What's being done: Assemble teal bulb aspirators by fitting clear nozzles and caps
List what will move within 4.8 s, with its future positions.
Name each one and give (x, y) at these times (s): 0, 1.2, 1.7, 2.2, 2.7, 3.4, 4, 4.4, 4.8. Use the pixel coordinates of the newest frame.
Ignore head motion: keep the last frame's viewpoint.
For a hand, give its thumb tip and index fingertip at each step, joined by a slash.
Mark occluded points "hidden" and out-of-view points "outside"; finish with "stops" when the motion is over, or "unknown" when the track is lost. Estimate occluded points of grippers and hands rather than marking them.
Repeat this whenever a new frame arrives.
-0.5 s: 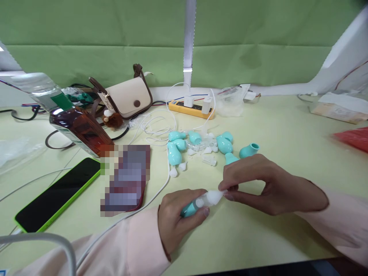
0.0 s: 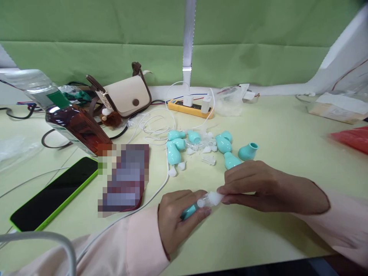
teal bulb with clear connector: (190, 211) (189, 213) (189, 214) (248, 188) (251, 127) (241, 133) stops
white cone nozzle tip: (214, 199) (210, 199) (210, 200) (269, 164) (264, 108) (250, 118) stops
clear tube connector: (209, 159) (209, 159) (209, 159) (209, 159) (209, 159) (209, 159) (208, 159) (200, 187) (198, 190)
left hand: (209, 207)/(210, 205) (206, 207)/(210, 204) (207, 210)/(211, 204) (205, 218)/(205, 185) (200, 209)/(210, 202) (200, 209)/(211, 208) (200, 208)/(210, 209) (196, 192)/(191, 178) (197, 194)/(196, 185)
right hand: (226, 200)/(221, 202) (220, 201)/(213, 202) (220, 204)/(216, 206) (267, 153)/(274, 155) (266, 98)/(270, 101) (252, 111)/(253, 112) (211, 163)/(216, 161) (210, 193)/(205, 186) (210, 201)/(200, 171)

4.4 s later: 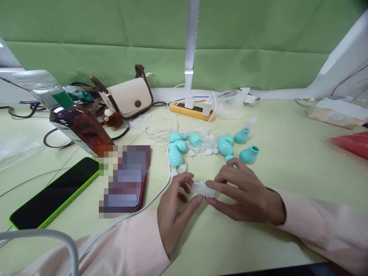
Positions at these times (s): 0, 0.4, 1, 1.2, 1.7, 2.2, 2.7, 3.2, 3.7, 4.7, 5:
clear tube connector: (203, 189) (201, 192) (204, 201) (205, 200) (202, 199) (195, 191) (195, 193) stops
small white valve cap: hidden hidden hidden (208, 157) (204, 170) (204, 190) (202, 194) (200, 193) hidden hidden (199, 198)
left hand: (198, 195)/(193, 180) (199, 196)/(197, 187) (200, 202)/(207, 200) (200, 201)/(207, 198) (200, 199)/(204, 191) (199, 197)/(199, 186) (201, 198)/(203, 188) (200, 198)/(202, 188) (200, 200)/(201, 196) (201, 201)/(198, 204) (207, 206)/(193, 188)
right hand: (212, 196)/(207, 189) (211, 203)/(202, 174) (206, 159)/(210, 160) (205, 157)/(211, 161) (204, 174)/(201, 172) (207, 195)/(200, 190) (204, 200)/(201, 194) (205, 201)/(201, 191) (203, 201)/(198, 191) (202, 205)/(195, 191) (204, 205)/(197, 189)

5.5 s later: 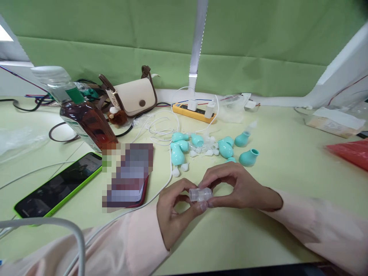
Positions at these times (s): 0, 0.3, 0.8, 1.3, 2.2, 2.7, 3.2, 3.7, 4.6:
clear tube connector: (200, 195) (197, 198) (199, 195) (198, 189) (185, 188) (185, 195) (184, 199) (184, 197) (186, 199)
small white valve cap: (204, 196) (200, 203) (201, 201) (200, 194) (186, 185) hidden hidden hidden hidden
teal bulb: (225, 149) (225, 149) (225, 149) (226, 147) (221, 184) (218, 197) (211, 206) (210, 200) (214, 205)
left hand: (207, 203)/(203, 198) (204, 208)/(196, 200) (207, 204)/(204, 196) (202, 198)/(200, 183) (193, 183)/(184, 186) (189, 182)/(189, 195) (186, 181)/(182, 205) (185, 184)/(180, 205) (187, 184)/(180, 204)
right hand: (208, 209)/(199, 193) (217, 178)/(211, 166) (217, 153)/(212, 143) (225, 150)/(222, 138) (226, 191)/(212, 182) (218, 207)/(205, 192) (212, 212)/(202, 217) (200, 215)/(199, 192) (202, 216)/(198, 197)

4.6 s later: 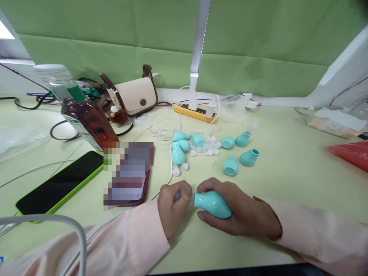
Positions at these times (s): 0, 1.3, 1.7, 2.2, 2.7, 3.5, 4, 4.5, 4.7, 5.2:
clear tube connector: (187, 198) (189, 206) (187, 195) (192, 184) (198, 185) (202, 187) (203, 188) (203, 187) (199, 194) (201, 197)
small white valve cap: hidden hidden (190, 195) (197, 188) (202, 192) (204, 193) (204, 195) (205, 193) (201, 200) (201, 202)
teal bulb: (214, 204) (210, 210) (214, 200) (198, 193) (192, 193) (193, 194) (193, 193) (190, 196) (184, 202) (187, 205)
white cone nozzle tip: hidden hidden hidden (215, 152) (215, 152) (214, 156) (214, 159) (215, 176) (207, 185) (212, 193)
left hand: (187, 184)/(181, 203) (182, 185)/(190, 209) (203, 197)/(193, 194) (200, 191)/(198, 183) (199, 193)/(199, 180) (202, 196)/(204, 188) (202, 195)/(206, 190) (202, 196)/(204, 191) (194, 196)/(203, 197) (207, 204)/(207, 193)
right hand: (202, 215)/(199, 196) (196, 229)/(198, 198) (201, 211)/(206, 187) (205, 199)/(204, 171) (214, 155)/(211, 147) (213, 159)/(211, 157) (214, 160)/(212, 158) (217, 175)/(218, 174) (216, 184)/(214, 180) (223, 194)/(217, 192)

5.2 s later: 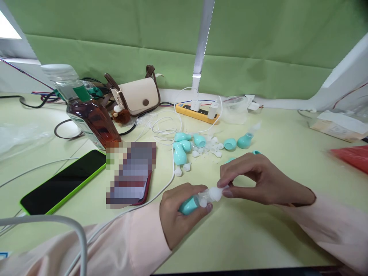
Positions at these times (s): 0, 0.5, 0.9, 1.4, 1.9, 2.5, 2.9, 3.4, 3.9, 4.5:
clear tube connector: (204, 198) (203, 199) (203, 199) (200, 199) (201, 200) (246, 174) (265, 126) (253, 138) (253, 139) hidden
teal bulb: (189, 205) (189, 206) (189, 207) (187, 207) (189, 209) (237, 189) (257, 139) (247, 147) stops
white cone nozzle tip: (215, 193) (214, 195) (212, 195) (210, 195) (211, 197) (259, 165) (272, 120) (257, 132) (258, 134) hidden
left hand: (210, 204)/(209, 193) (212, 204)/(212, 197) (211, 204)/(212, 199) (208, 203)/(210, 195) (209, 206)/(211, 196) (206, 211)/(208, 181) (201, 202)/(210, 196) (200, 201)/(210, 198) stops
right hand: (226, 195)/(219, 193) (224, 199)/(218, 198) (220, 200)/(213, 198) (217, 200)/(213, 200) (219, 204)/(215, 203) (258, 158)/(263, 155) (272, 113)/(277, 114) (259, 128)/(266, 128) (258, 129)/(266, 131) (249, 143)/(248, 138)

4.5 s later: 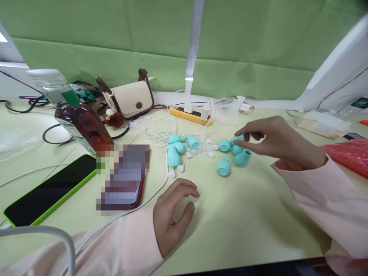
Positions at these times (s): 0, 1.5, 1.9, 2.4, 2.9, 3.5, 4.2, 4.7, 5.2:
teal bulb: (223, 167) (192, 188) (185, 180) (181, 179) stops
clear tube connector: hidden (208, 154) (208, 154) (210, 154) (198, 201) (193, 200) (194, 196) (190, 191) (189, 190)
small white valve cap: hidden hidden hidden hidden hidden hidden (198, 157) (200, 186) (198, 191)
left hand: (192, 202)/(202, 200) (195, 187)/(191, 184) (186, 188)/(189, 174) (185, 189)/(182, 173) (203, 210)/(204, 204) (199, 205)/(200, 197) (200, 201)/(200, 185) (198, 197)/(195, 186) (198, 197)/(195, 185)
right hand: (238, 143)/(238, 139) (205, 203)/(196, 194) (207, 156)/(203, 149) (207, 154)/(205, 148) (210, 212)/(211, 223) (206, 158)/(204, 152) (198, 159)/(197, 158) (205, 189)/(199, 186) (205, 191)/(198, 192)

